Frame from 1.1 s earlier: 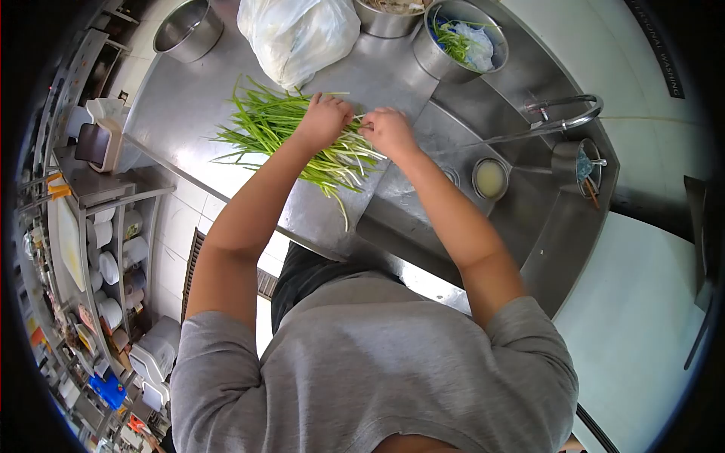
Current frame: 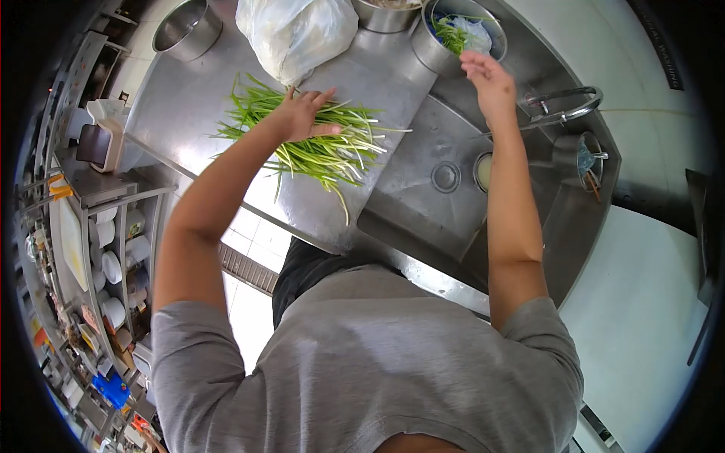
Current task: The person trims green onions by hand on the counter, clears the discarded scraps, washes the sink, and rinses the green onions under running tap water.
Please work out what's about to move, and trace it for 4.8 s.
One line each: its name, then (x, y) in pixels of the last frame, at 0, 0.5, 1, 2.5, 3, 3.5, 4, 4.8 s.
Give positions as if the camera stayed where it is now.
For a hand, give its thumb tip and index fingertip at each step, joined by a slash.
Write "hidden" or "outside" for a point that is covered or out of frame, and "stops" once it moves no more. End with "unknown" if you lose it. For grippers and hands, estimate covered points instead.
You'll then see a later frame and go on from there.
bunch of green onions: (308, 138) (308, 138) (308, 138) (308, 138) (312, 135) (305, 134) (316, 123) (341, 94)
left hand: (333, 135)/(331, 88) (294, 163)/(320, 143) (301, 179)/(303, 173) (310, 156)/(307, 156) (320, 127)/(328, 91) (281, 161)/(310, 113) (310, 126)/(316, 113) (331, 111)/(332, 90)
right hand: (470, 69)/(466, 54) (345, 192)/(345, 188) (351, 174)/(351, 168) (395, 173)/(399, 170) (304, 207)/(307, 196) (305, 194)/(308, 184) (311, 203)/(314, 195) (373, 72)/(372, 72)

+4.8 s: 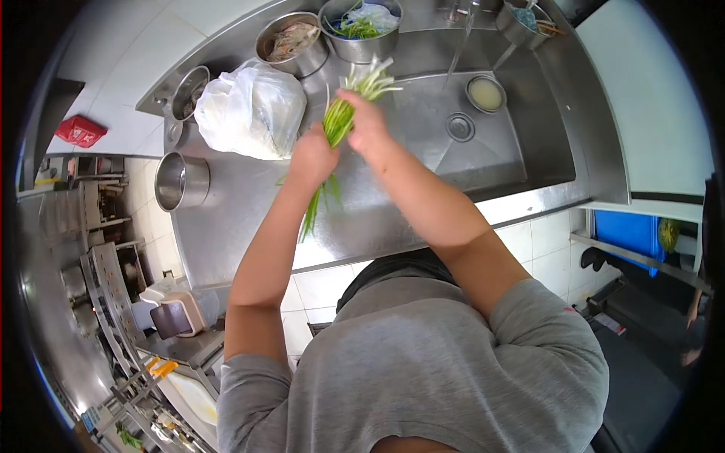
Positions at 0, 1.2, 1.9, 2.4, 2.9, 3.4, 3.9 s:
bunch of green onions: (331, 131) (441, 87) (445, 86) (438, 56) (402, 53) (327, 154) (335, 150)
left hand: (334, 144)/(322, 131) (456, 76)/(442, 78) (456, 77)/(445, 72) (451, 51)/(448, 46) (406, 57)/(406, 44) (342, 168)/(303, 139) (329, 175)/(310, 163)
right hand: (335, 95)/(335, 97) (466, 22)/(460, 23) (445, 46)/(440, 49) (463, 30)/(461, 29) (434, 27)/(432, 30) (427, 88)/(417, 91) (466, 24)/(464, 21)

